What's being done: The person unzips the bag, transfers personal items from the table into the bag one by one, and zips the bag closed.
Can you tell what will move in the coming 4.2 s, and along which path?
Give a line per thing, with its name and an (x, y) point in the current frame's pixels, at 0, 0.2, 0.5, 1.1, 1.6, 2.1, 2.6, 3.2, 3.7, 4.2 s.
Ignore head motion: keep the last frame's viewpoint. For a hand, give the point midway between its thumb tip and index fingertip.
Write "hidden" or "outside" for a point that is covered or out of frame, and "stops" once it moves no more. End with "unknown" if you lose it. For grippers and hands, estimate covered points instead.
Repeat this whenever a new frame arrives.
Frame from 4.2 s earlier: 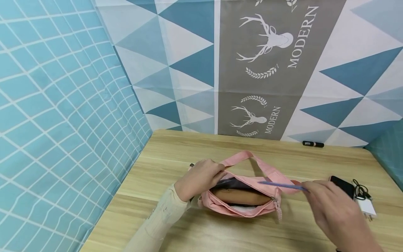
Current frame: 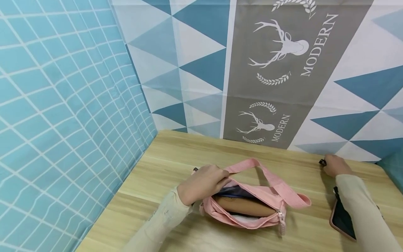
small black stick-shaped device: (324, 164) (323, 166) (322, 164) (317, 160) (304, 165) (296, 184) (259, 202) (267, 201) hidden hidden

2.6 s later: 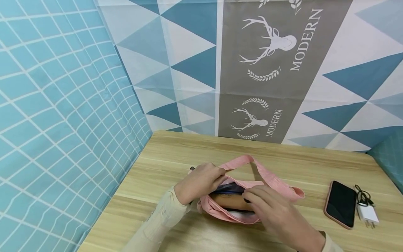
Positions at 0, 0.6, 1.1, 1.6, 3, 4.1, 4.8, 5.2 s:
pink waist bag: (240, 200) (240, 200) (241, 200) (240, 199) (240, 195) (240, 192) (244, 192) (246, 192)
small black stick-shaped device: (247, 197) (257, 196) hidden hidden hidden hidden hidden hidden
left hand: (222, 181) (222, 180) (221, 181) (223, 180) (278, 215) (269, 197) (239, 182) (219, 178)
right hand: (247, 203) (251, 202) (258, 199) (274, 203) (279, 194) (272, 197) (274, 196) (277, 195)

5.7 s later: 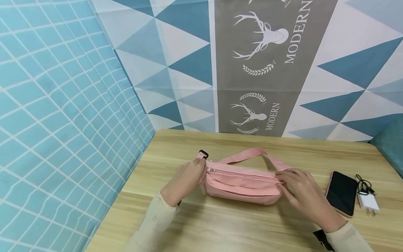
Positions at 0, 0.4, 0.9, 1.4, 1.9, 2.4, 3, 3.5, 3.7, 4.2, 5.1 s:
pink waist bag: (243, 184) (242, 183) (243, 181) (242, 182) (241, 181) (240, 181) (240, 182) (237, 183) (236, 183) stops
left hand: (201, 168) (196, 171) (210, 175) (211, 178) (210, 181) (209, 182) (208, 192) (205, 190) (204, 187) (200, 187) (199, 181)
right hand: (274, 183) (274, 181) (273, 179) (232, 198) (209, 199) (214, 196) (225, 197) (243, 194) (250, 193) (273, 188) (258, 184)

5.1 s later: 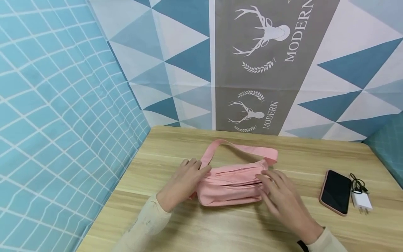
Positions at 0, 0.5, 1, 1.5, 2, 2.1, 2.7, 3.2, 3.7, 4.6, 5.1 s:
pink waist bag: (232, 184) (232, 187) (233, 200) (235, 202) (239, 185) (239, 184) (237, 186) (236, 190) (237, 192) (233, 189) (232, 188)
left hand: (197, 180) (202, 178) (221, 192) (225, 183) (226, 170) (225, 167) (224, 173) (219, 176) (228, 183) (220, 179) (220, 170)
right hand: (257, 184) (239, 190) (243, 197) (242, 194) (238, 208) (238, 210) (235, 209) (237, 218) (239, 222) (334, 180) (330, 198)

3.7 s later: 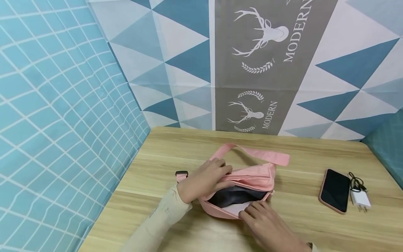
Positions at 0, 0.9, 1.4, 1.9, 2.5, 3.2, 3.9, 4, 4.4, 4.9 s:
pink waist bag: (237, 192) (233, 189) (233, 187) (229, 182) stops
smartphone in pink case: (335, 191) (335, 191) (335, 192) (324, 186) (312, 187) (305, 180) (243, 183) (238, 185) (232, 188) (231, 193)
left hand: (228, 182) (221, 178) (220, 170) (217, 167) stops
right hand: (239, 221) (333, 179) (328, 197) (329, 188) (318, 189) (315, 181) (260, 181) (254, 183) (241, 188) (236, 192)

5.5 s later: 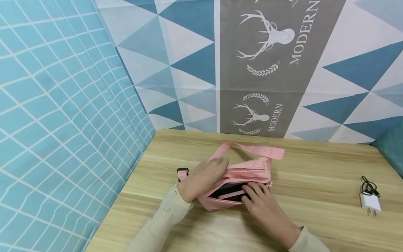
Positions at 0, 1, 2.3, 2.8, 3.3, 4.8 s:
white charger with black cable: (370, 195) (370, 195) hidden hidden (360, 182) (249, 187)
right hand: (242, 201) (246, 210) unknown

